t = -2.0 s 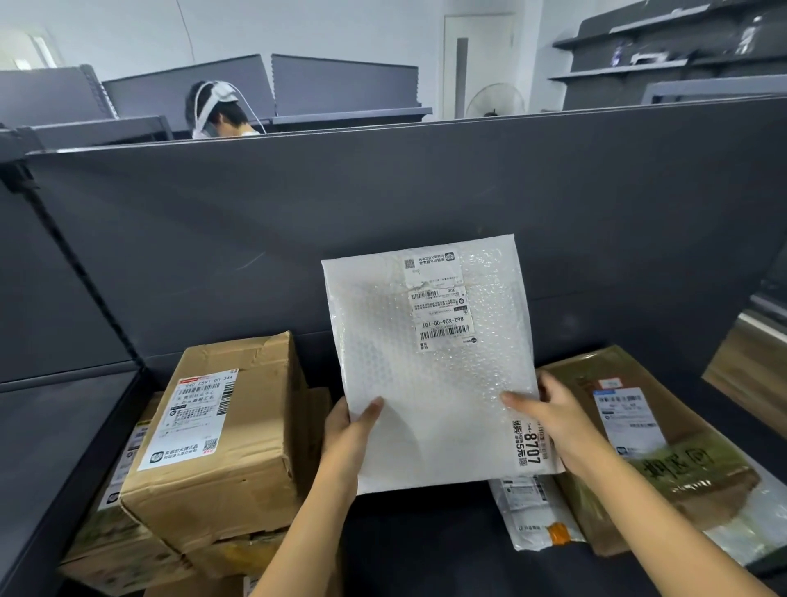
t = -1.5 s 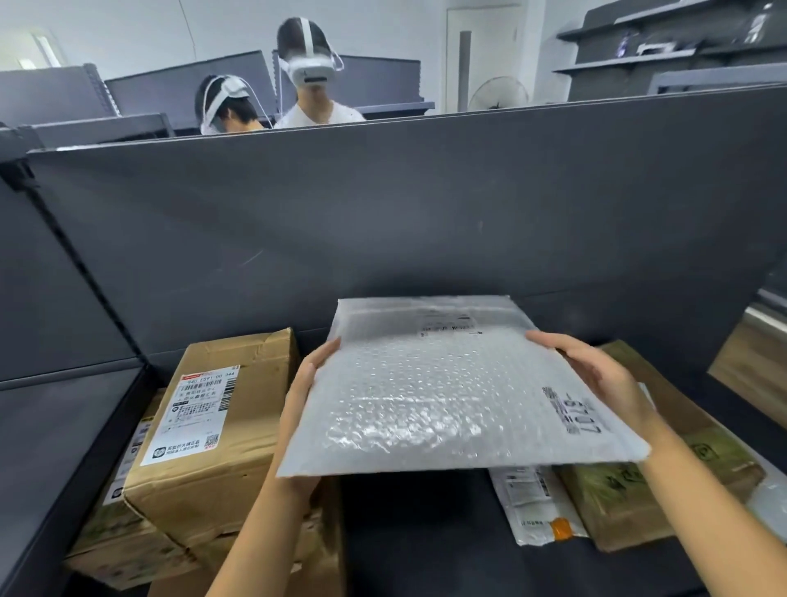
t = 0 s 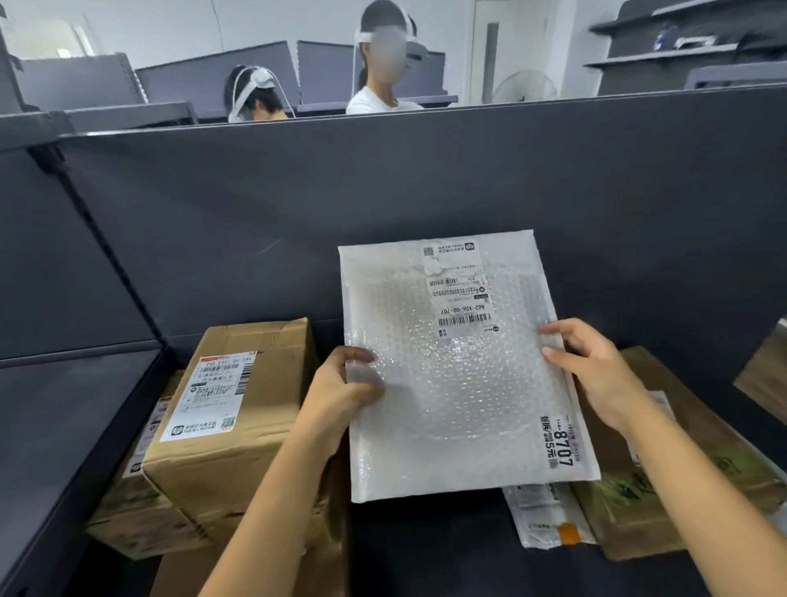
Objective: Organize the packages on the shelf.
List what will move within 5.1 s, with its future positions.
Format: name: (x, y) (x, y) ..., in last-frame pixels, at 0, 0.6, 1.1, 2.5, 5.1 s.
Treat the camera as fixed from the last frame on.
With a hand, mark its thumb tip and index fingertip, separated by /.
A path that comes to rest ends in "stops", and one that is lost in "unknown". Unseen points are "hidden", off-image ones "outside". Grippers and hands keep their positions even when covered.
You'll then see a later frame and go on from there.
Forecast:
large white bubble mailer: (457, 367) (446, 470) (434, 519) (442, 516) (442, 516)
small white mailer with orange tape patch: (541, 505) (541, 505) (541, 505) (487, 479) (414, 382)
left hand: (385, 392)/(376, 362) (407, 479)/(375, 465) (416, 527)/(385, 493) (416, 528)/(405, 511) (412, 439)/(398, 387)
right hand: (539, 351)/(537, 337) (510, 468)/(496, 439) (488, 512)/(480, 480) (512, 519)/(511, 509) (424, 380)/(416, 381)

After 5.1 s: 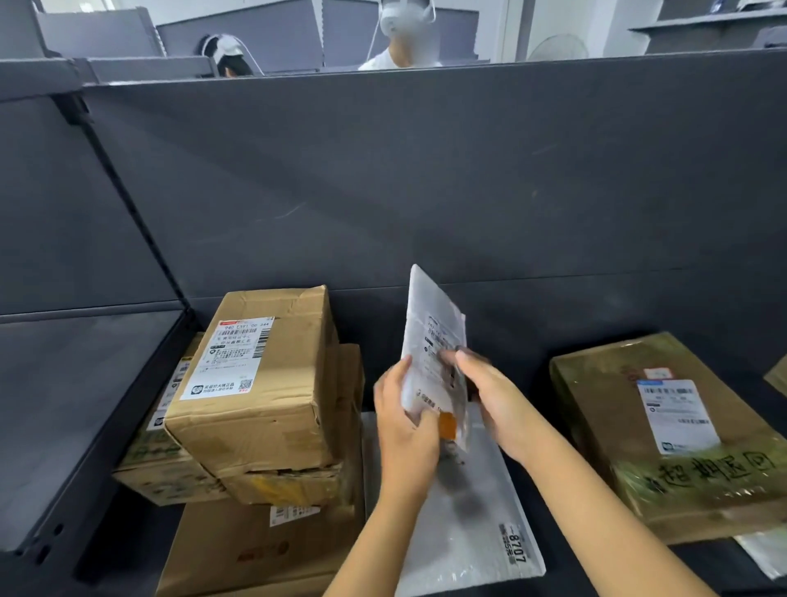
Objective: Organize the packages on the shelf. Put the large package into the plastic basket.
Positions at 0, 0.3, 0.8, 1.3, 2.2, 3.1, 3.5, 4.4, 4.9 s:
small white mailer with orange tape patch: (435, 354) (422, 404) (392, 440) (394, 433) (411, 452) stops
cardboard box with yellow tape and handwriting: (676, 431) (676, 431) (676, 431) (676, 431) (651, 433) (663, 436) (772, 338) (570, 358) (518, 367)
left hand: (431, 411)/(420, 358) (409, 466)/(392, 422) (403, 487)/(382, 453) (406, 463)/(382, 436) (632, 419)/(608, 396) (601, 396)/(602, 387) (649, 334)/(658, 313) (473, 330)/(493, 315) (422, 334)/(445, 343)
right hand: (445, 354)/(436, 354) (460, 448)/(454, 427) (427, 475)/(426, 454) (431, 461)/(431, 456) (777, 429)/outside outside outside (735, 358)/(720, 352) (655, 357)/(657, 347)

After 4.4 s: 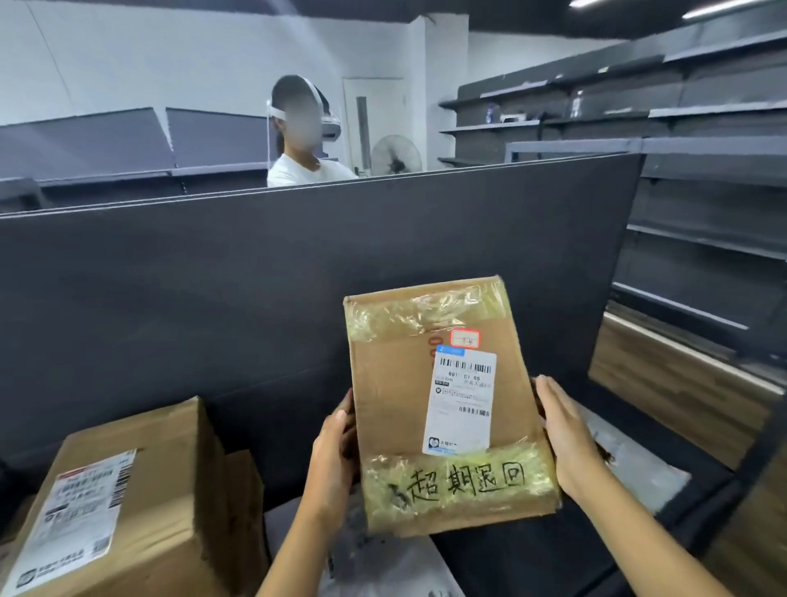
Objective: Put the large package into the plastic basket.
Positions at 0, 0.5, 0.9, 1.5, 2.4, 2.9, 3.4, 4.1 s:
cardboard box with yellow tape and handwriting: (445, 404) (405, 425) (406, 423) (593, 450) outside outside outside outside
left hand: (349, 406)/(366, 388) (304, 424)/(329, 425) (315, 425)/(335, 429) (500, 419)/(517, 419) outside outside outside outside
right hand: (537, 376)/(533, 372) (491, 389)/(495, 379) (493, 392)/(482, 405) (726, 469)/(725, 483) outside outside outside outside

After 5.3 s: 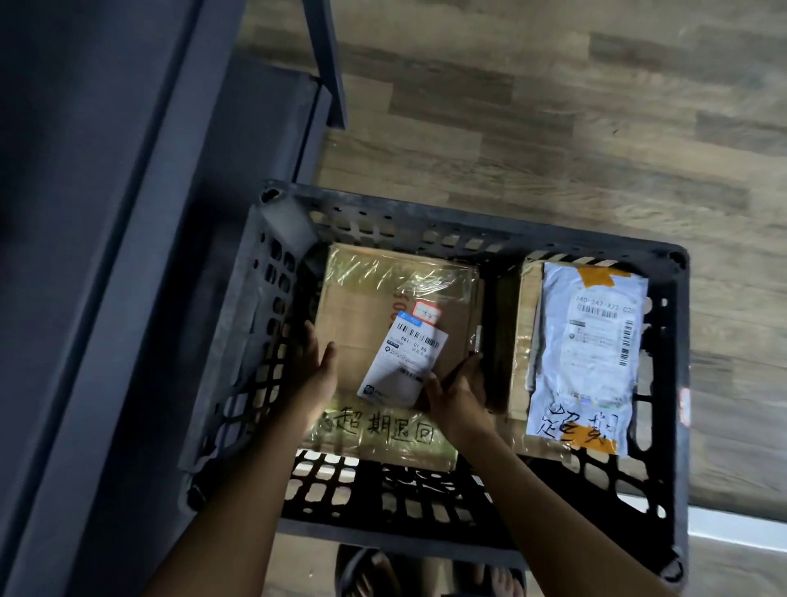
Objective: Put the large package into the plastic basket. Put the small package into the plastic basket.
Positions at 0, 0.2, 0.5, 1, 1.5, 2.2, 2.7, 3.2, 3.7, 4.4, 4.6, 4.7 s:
cardboard box with yellow tape and handwriting: (393, 357) (371, 342) stops
left hand: (331, 342)/(306, 317) (353, 347)/(329, 313) (347, 276)/(299, 210) unknown
right hand: (425, 373)/(472, 349) (427, 370)/(459, 337) (434, 278)/(485, 211) unknown

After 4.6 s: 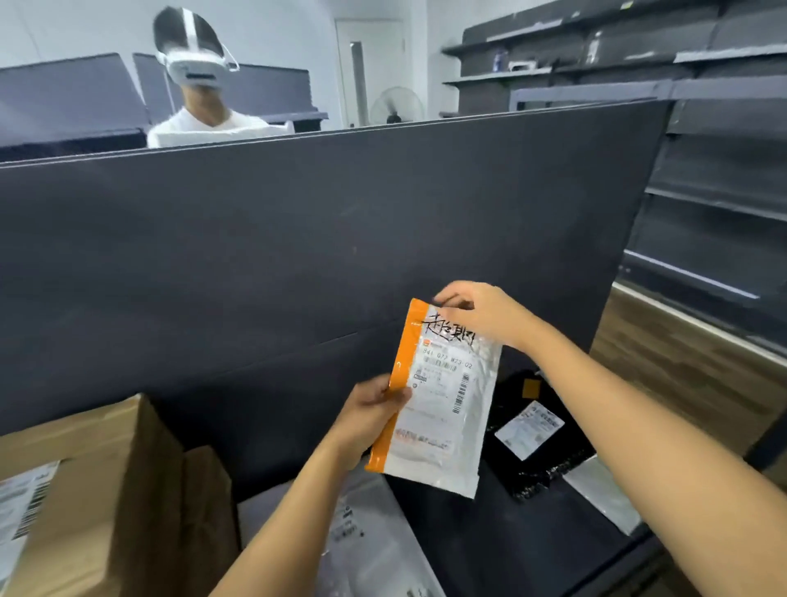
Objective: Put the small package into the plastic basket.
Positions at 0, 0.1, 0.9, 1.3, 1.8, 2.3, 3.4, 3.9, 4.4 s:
small white pouch with orange stripe: (437, 396) (412, 374) (363, 356) (338, 362) (417, 343) (555, 388) outside outside outside
left hand: (407, 386)/(416, 383) (382, 378)/(393, 371) (353, 388)/(339, 364) (322, 395)/(344, 406) (384, 391)/(390, 359) (503, 437)/(508, 412) outside outside outside
right hand: (441, 306)/(435, 297) (449, 301)/(446, 285) (394, 382)/(387, 384) (301, 461)/(299, 410) (424, 394)/(443, 355) (579, 441)/(597, 413) outside outside outside

